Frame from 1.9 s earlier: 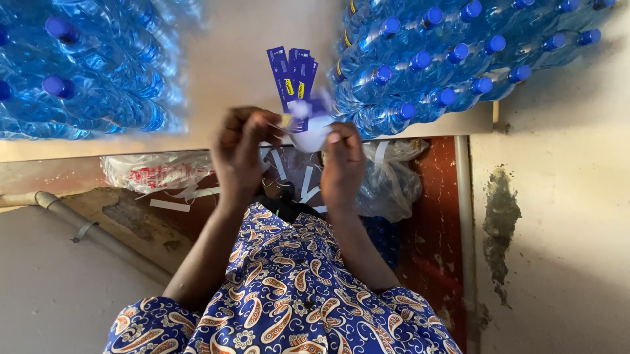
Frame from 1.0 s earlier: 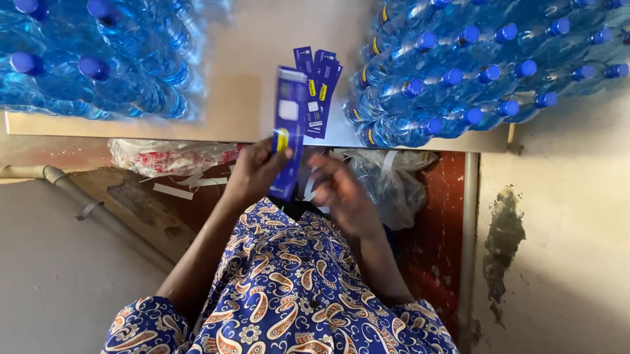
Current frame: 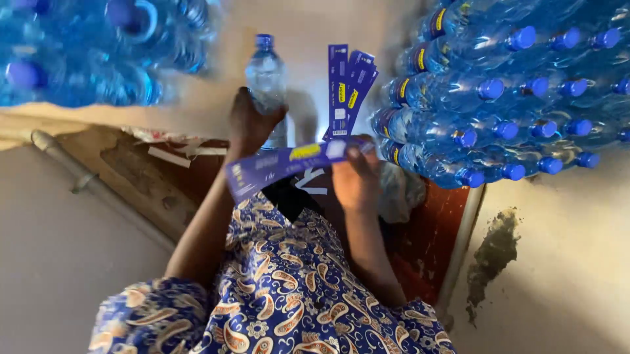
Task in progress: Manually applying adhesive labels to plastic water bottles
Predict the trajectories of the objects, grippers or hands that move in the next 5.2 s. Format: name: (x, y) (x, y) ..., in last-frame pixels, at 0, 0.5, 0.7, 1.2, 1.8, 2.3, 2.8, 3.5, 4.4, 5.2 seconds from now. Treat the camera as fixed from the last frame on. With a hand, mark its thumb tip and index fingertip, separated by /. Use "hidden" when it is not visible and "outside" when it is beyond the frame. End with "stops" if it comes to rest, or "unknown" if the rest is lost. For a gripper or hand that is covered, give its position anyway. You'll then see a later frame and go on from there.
purple adhesive label: (298, 160) (278, 132) (284, 138) (285, 134) (281, 132) (258, 139) (273, 148) (319, 197) (464, 194) hidden
blue plastic water bottle: (267, 90) (298, 87) (304, 90) (304, 90) (300, 90) (274, 100) (292, 111) (353, 160) (494, 216) hidden
left hand: (286, 108)/(254, 99) (279, 134)/(272, 121) (282, 131)/(275, 124) (286, 121)/(279, 119) (275, 113)/(274, 111) (250, 121)/(252, 125) (263, 126)/(255, 131) (331, 218)/(321, 160) (345, 177)/(346, 154) (285, 138)/(280, 124)
right hand: (349, 153)/(355, 144) (317, 128)/(321, 129) (318, 139)/(320, 141) (316, 139)/(319, 142) (303, 131)/(304, 136) (274, 141)/(287, 119) (310, 96)/(277, 92) (353, 163)/(371, 133) (485, 202)/(515, 227) (368, 158)/(364, 162)

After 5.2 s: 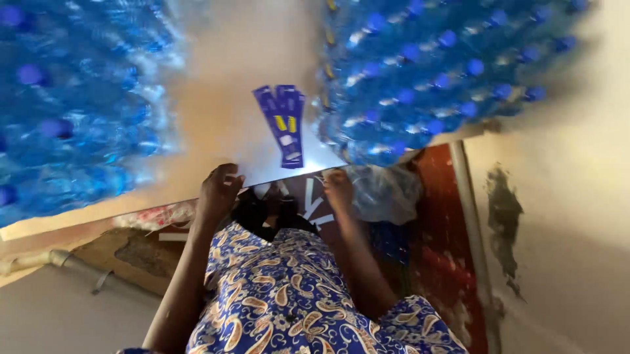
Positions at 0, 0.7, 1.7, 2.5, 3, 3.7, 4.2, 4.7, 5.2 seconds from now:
stack of purple labels: (285, 123) (275, 128) (249, 119) (249, 119) (249, 119) (291, 117) (275, 127) (261, 131) (261, 131)
purple adhesive label: hidden hidden (339, 149) (263, 145) (224, 91) (328, 177) (312, 165) (247, 114) (220, 70)
blue plastic water bottle: hidden hidden hidden hidden hidden hidden hidden (141, 19) (209, 49)
left hand: (244, 174)/(238, 164) (257, 109)/(268, 98) (266, 136)/(259, 144) (287, 155)/(287, 156) (203, 163)/(202, 148) (293, 139)/(299, 139) (288, 129)/(271, 116) (161, 10)/(107, 18) (234, 65)/(206, 70)
right hand: (336, 166)/(336, 171) (271, 165)/(268, 155) (386, 169)/(391, 166) (310, 174)/(315, 171) (306, 187)/(306, 178) (352, 165)/(357, 159) (333, 162)/(340, 157) (289, 113)/(295, 107) (247, 62)/(254, 62)

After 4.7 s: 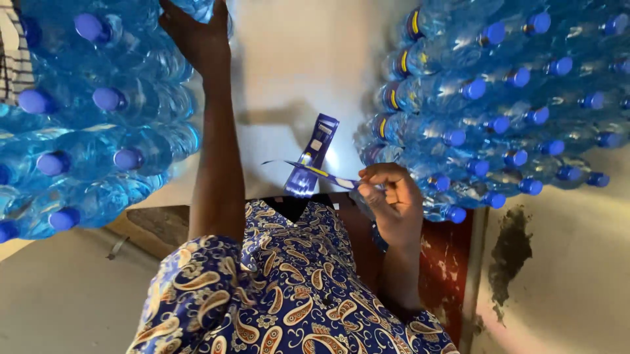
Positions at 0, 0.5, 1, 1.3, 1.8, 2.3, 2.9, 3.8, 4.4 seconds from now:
purple adhesive label: (318, 172) (280, 88) (277, 122) (276, 125) (275, 122) (254, 123) (267, 118) (326, 97) (365, 84)
blue plastic water bottle: (200, 12) (274, 55) (278, 56) (275, 60) (273, 62) (250, 68) (272, 52) (407, 77) (399, 78)
left hand: (222, 2)/(162, 3) (295, 86)/(262, 81) (264, 116)/(263, 119) (262, 123)/(256, 118) (260, 120)/(254, 118) (238, 129)/(247, 129) (248, 103)/(240, 108) (375, 107)/(383, 65) (330, 111)/(335, 107)
right hand: (365, 187)/(373, 183) (312, 89)/(319, 90) (311, 121)/(315, 119) (310, 120)/(314, 119) (301, 112)/(306, 113) (270, 96)/(268, 96) (300, 50)/(262, 49) (359, 125)/(386, 112) (343, 133)/(339, 125)

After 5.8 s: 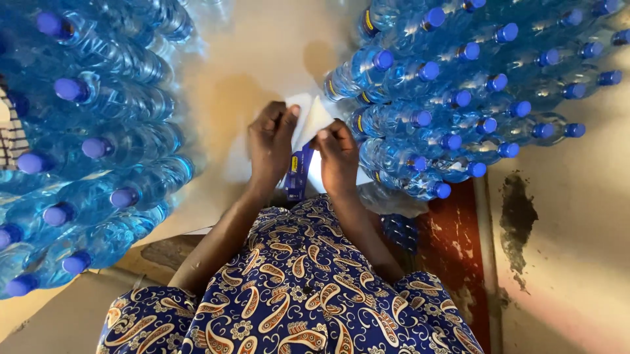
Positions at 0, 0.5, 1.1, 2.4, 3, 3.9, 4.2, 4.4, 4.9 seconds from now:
stack of purple labels: (296, 170) (296, 170) (296, 170) (301, 155) stops
purple adhesive label: (309, 118) (336, 147) (298, 114) (173, 87) (256, 112) (286, 79) (282, 99) (316, 74) (338, 18)
blue plastic water bottle: hidden hidden hidden hidden hidden hidden hidden (154, 10) (167, 23)
left hand: (294, 106)/(296, 118) (279, 141)/(268, 122) (313, 131)/(307, 130) (175, 74)/(139, 88) (222, 97)/(231, 99) (234, 88)/(229, 80) (267, 80)/(267, 80) (229, 89)/(225, 87) (189, 42)/(136, 26)
right hand: (325, 131)/(325, 134) (357, 145)/(360, 146) (337, 137)/(332, 131) (291, 183)/(293, 162) (270, 117)/(268, 110) (319, 80)/(319, 73) (287, 98)/(286, 94) (372, 69)/(377, 62) (339, 89)/(326, 74)

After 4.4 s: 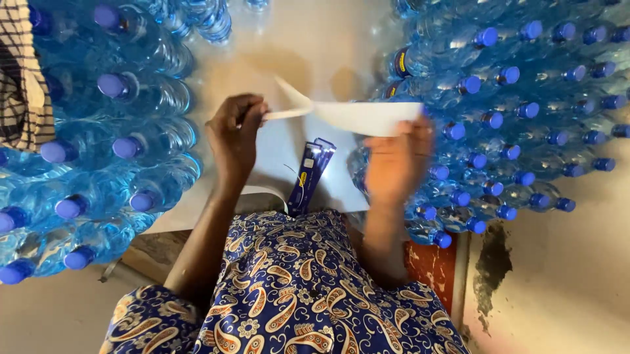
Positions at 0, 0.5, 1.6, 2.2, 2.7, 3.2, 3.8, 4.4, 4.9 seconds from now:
purple adhesive label: (354, 115) (390, 73) (276, 128) (278, 133) (268, 128) (262, 131) (292, 133) hidden hidden
blue plastic water bottle: (210, 20) (207, 22) (285, 89) (282, 93) (275, 95) (266, 97) (301, 94) (361, 86) (394, 77)
left hand: (264, 108)/(260, 104) (225, 45)/(177, 20) (263, 132)/(257, 136) (260, 142)/(250, 138) (253, 131)/(253, 136) (239, 139)/(245, 140) (266, 120)/(266, 125) (347, 107)/(347, 62) (368, 91)/(370, 58)
right hand: (410, 125)/(415, 118) (377, 137)/(366, 120) (304, 144)/(304, 141) (308, 138)/(307, 139) (288, 134)/(288, 134) (276, 140)/(265, 118) (325, 88)/(285, 76) (338, 141)/(353, 127) (324, 149)/(324, 143)

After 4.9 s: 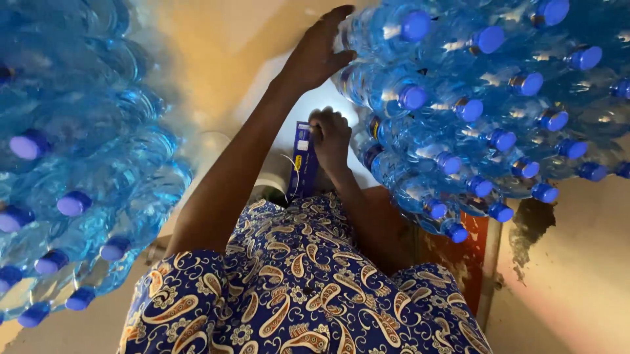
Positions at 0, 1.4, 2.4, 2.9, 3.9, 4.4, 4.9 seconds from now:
purple adhesive label: hidden (313, 124) (282, 152) (192, 100) (26, 78) (299, 66) (265, 155)
purple adhesive label: hidden hidden hidden (270, 177) (278, 151) (285, 141) (285, 141)
left hand: (356, 51)/(353, 6) (322, 131)/(315, 117) (316, 157)/(311, 154) (207, 105)/(204, 105) (111, 148)/(93, 134) (231, 44)/outside outside
right hand: (316, 127)/(313, 122) (320, 126)/(319, 131) (333, 162)/(332, 141) (313, 151)/(312, 136) (283, 160)/(300, 120) (337, 140)/(350, 122) (330, 161)/(336, 146)

